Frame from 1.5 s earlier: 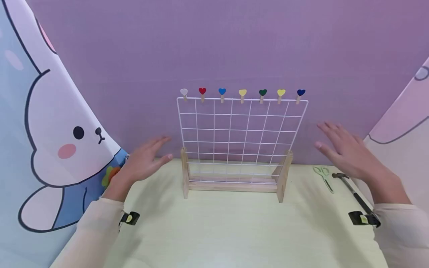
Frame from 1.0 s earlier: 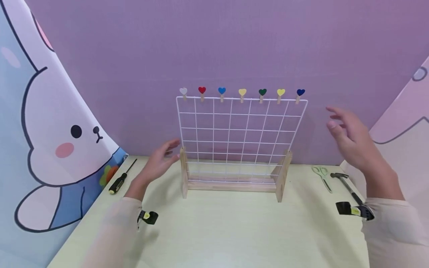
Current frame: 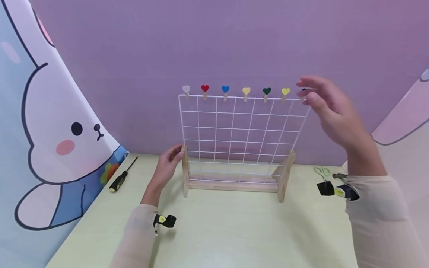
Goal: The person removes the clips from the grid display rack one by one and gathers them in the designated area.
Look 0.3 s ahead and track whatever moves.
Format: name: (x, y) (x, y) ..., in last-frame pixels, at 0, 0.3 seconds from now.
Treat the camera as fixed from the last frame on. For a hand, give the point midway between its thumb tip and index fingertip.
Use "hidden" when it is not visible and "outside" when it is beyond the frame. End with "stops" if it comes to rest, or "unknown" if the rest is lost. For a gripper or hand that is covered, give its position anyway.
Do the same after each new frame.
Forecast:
right hand: (304, 88) (279, 81)

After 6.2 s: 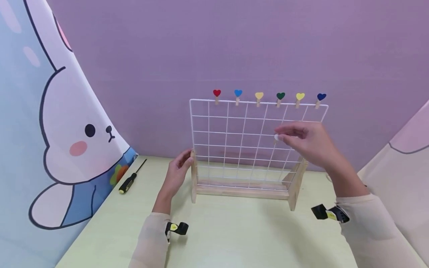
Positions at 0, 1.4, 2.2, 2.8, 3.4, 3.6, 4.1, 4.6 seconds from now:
white heart clip: (276, 139) (308, 190) (309, 202) (306, 202) stops
right hand: (276, 136) (308, 186) (308, 200) (304, 200) (302, 198) stops

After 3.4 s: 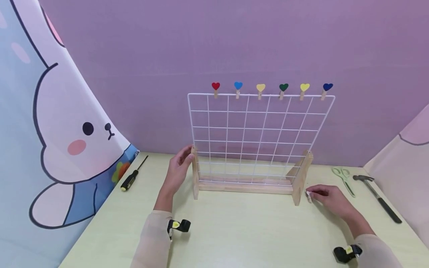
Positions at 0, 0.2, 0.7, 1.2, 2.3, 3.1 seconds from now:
right hand: (307, 194) (308, 194) (306, 196) (306, 193) (360, 119) (323, 62)

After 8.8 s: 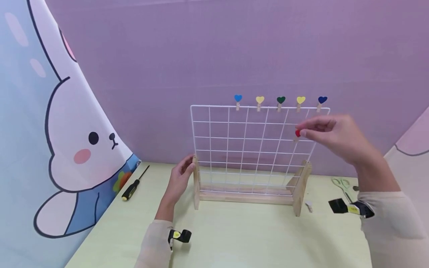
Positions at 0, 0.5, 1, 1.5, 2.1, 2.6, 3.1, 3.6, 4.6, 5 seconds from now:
red heart clip: (298, 135) (303, 169) (313, 199) (315, 211) (314, 218) stops
right hand: (298, 132) (304, 168) (314, 196) (314, 209) (312, 216) (311, 217) (312, 216) (312, 216) (319, 211) (342, 182)

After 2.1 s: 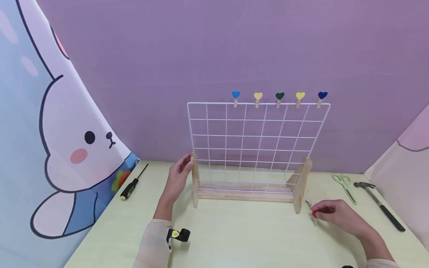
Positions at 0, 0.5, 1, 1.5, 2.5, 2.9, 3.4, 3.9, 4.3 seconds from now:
right hand: (312, 214) (311, 215) (312, 214) (312, 214) (320, 209) (343, 180) (364, 129) (350, 91) (327, 85)

